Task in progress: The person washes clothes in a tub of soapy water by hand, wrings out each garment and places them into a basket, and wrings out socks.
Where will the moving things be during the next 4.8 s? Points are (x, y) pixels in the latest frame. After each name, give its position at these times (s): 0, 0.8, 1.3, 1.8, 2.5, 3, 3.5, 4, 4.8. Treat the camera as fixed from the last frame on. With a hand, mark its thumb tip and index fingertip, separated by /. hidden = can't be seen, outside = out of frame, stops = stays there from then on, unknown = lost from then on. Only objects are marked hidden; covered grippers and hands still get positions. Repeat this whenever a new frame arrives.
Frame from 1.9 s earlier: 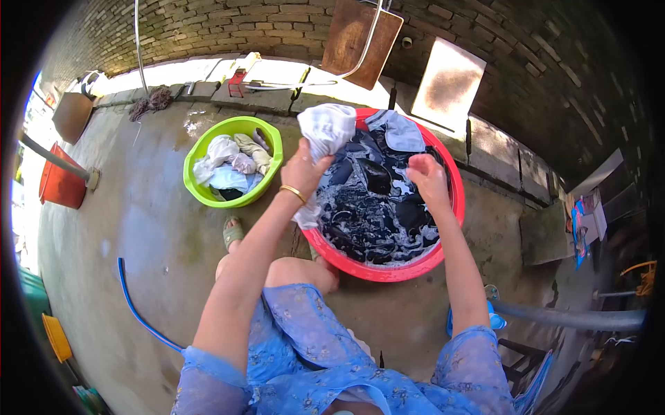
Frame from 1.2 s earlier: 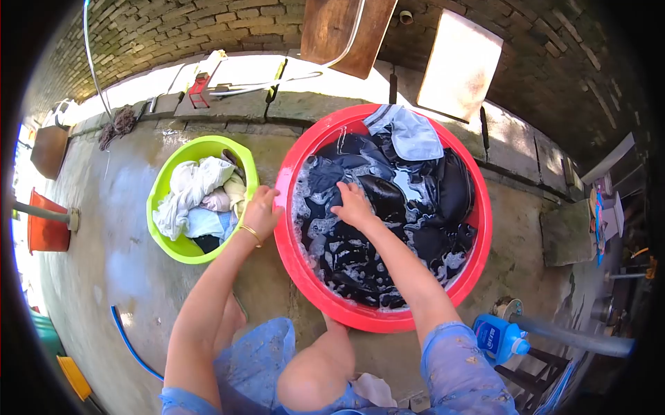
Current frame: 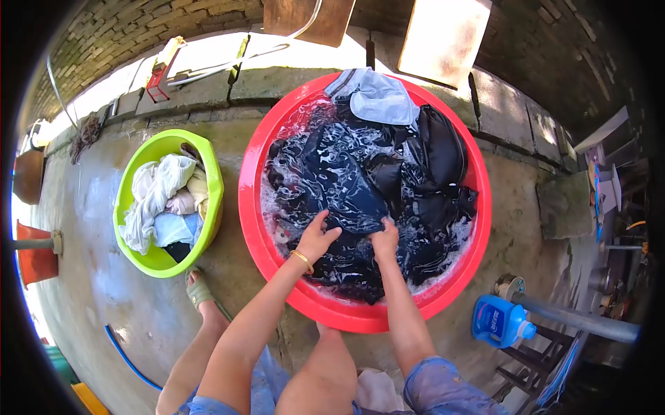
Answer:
navy blue garment: (343, 187) (345, 234) (378, 240) (371, 222) (356, 203) (433, 235) (396, 223) (375, 243) (401, 172)
left hand: (340, 231)/(324, 211) (337, 210)/(359, 208) (319, 201)/(319, 205) (253, 123)/(247, 119) (294, 206)/(289, 201) (303, 181)/(285, 166) (326, 246)/(325, 241) (323, 244)/(327, 221) (301, 185)/(285, 172)
right hand: (369, 232)/(379, 218) (313, 268)/(340, 251) (450, 257)/(442, 257) (457, 223)/(457, 217) (444, 240)/(442, 240) (566, 249)/(557, 243) (510, 238)/(514, 241) (410, 267)/(422, 246) (513, 81)/(510, 67)

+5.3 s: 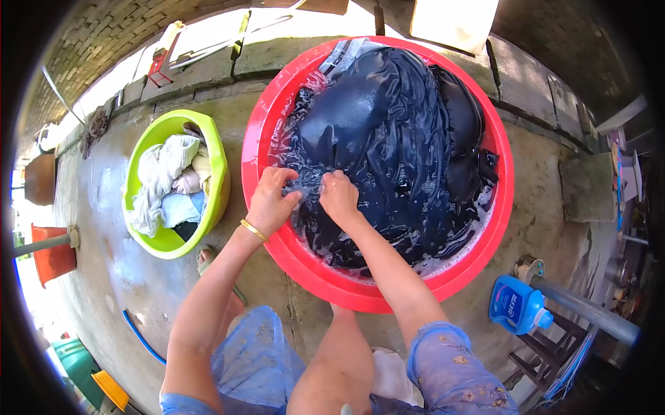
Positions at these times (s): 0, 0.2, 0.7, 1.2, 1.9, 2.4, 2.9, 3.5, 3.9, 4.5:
navy blue garment: (374, 140) (369, 138) (368, 135) (383, 137) (382, 145) (550, 319) (402, 219) (375, 202) (364, 194) (555, 374)
left hand: (295, 195)/(294, 176) (302, 199)/(300, 180) (308, 196)/(301, 166) (309, 176)/(310, 168) (312, 202)/(319, 198) unknown
right hand: (323, 185)/(327, 179) (325, 183)/(329, 179) (317, 194)/(322, 195) (416, 210)/(423, 199) (399, 209)/(400, 196) unknown

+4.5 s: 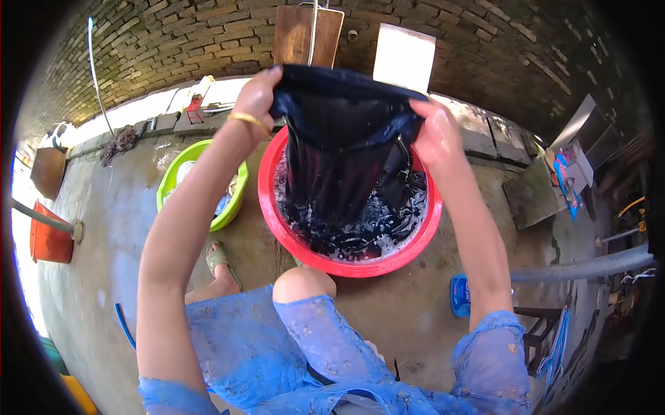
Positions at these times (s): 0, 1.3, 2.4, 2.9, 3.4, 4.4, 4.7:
navy blue garment: (343, 130) (351, 194) (345, 197) (347, 178) (333, 197) (363, 186) (334, 223)
left hand: (283, 69)/(295, 73) (327, 213)/(309, 184) (301, 177)/(304, 168) (340, 180)/(335, 167) (332, 191)/(316, 155) (314, 177)/(326, 202) (322, 180)/(335, 193)
right hand: (411, 103)/(403, 89) (353, 171)/(355, 167) (413, 194)/(406, 195) (343, 211)/(360, 147) (344, 210)/(345, 195) (373, 184)/(369, 167) (340, 227)/(333, 201)

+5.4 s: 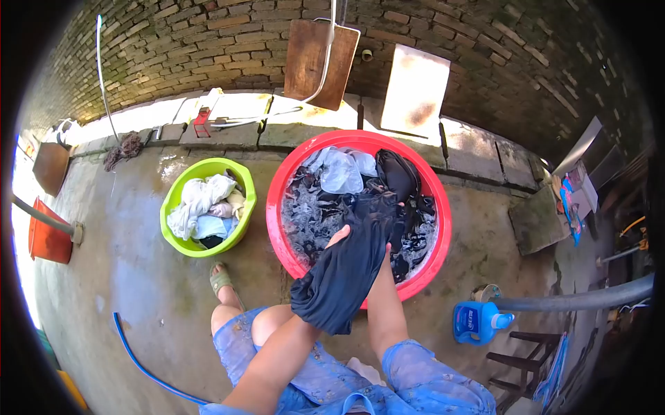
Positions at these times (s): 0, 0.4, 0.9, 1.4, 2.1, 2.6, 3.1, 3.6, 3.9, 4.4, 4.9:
navy blue garment: (348, 265) (359, 275) (362, 267) (351, 268) (379, 268) (373, 254) (406, 225) (392, 250) (396, 263) (380, 271) (390, 280)
left hand: (350, 241)/(366, 244) (377, 242)/(377, 247) (367, 235)/(386, 245) (352, 223)/(389, 229) (386, 244)/(361, 234) (382, 244)/(362, 217) (359, 235)/(381, 249) (350, 222)/(348, 226) (401, 263)/(389, 256) (424, 295)/(415, 289) (399, 267)/(388, 258)
right hand: (388, 210)/(375, 206) (353, 210)/(364, 189) (384, 179)/(373, 191) (398, 206)/(386, 202) (366, 215)/(361, 207) (374, 228)/(376, 204) (446, 219)/(443, 186) (428, 240)/(429, 227) (397, 237)/(388, 236) (374, 269)/(364, 259) (377, 252)/(370, 254)

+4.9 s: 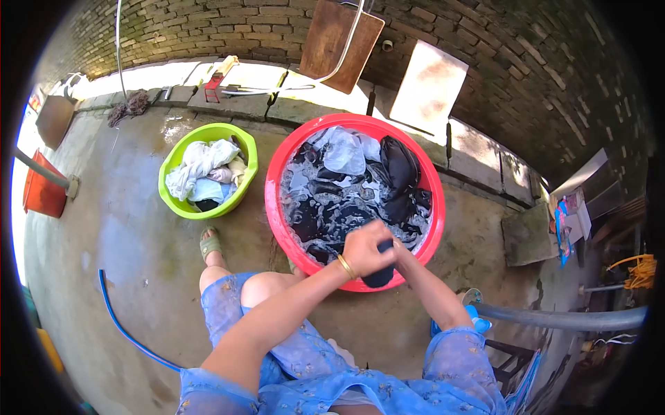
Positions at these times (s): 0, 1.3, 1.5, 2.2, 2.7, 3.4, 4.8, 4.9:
navy blue garment: (379, 265) (205, 160) stops
black garment with elastic waistband: hidden (344, 232) (346, 220) (349, 224) (336, 221) (364, 226) (342, 213) (336, 214)
left hand: (392, 250)/(382, 240) (311, 205)/(310, 208) (317, 215)/(310, 211) (314, 202)/(313, 198) (318, 230)/(322, 220) (322, 206)/(322, 199) (350, 233)/(345, 220) (344, 234)/(336, 216)
right hand: (371, 235)/(364, 236) (341, 242)/(340, 236) (372, 212)/(374, 201) (385, 251)/(388, 248) (334, 242)/(341, 231) (403, 233)/(406, 231) (337, 229)/(353, 217) (333, 231)/(345, 221)

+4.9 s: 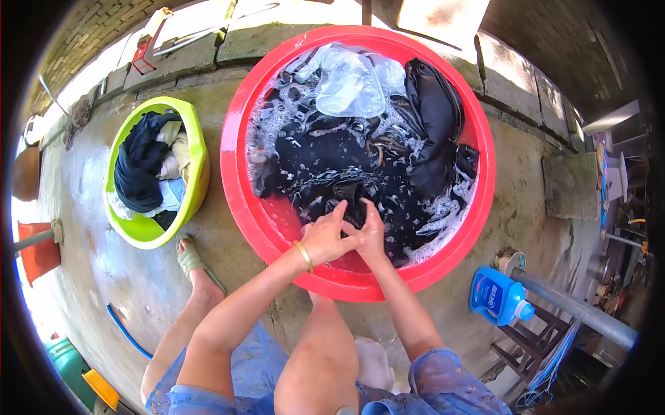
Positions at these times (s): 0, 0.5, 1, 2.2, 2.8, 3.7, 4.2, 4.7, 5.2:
black garment with elastic waistband: (343, 199) (359, 214) hidden (381, 257) (366, 222) (380, 322) (408, 308) (397, 285) (425, 314)
left hand: (361, 243)/(343, 204) (308, 284)/(292, 239) (412, 350)/(365, 281) (372, 293)/(365, 242) (294, 291)/(290, 265) (339, 223)/(368, 228) (379, 293)/(453, 302) (452, 276)/(419, 233) (419, 333)/(488, 324)
right hand: (341, 224)/(359, 202) (358, 254)/(371, 228) unknown

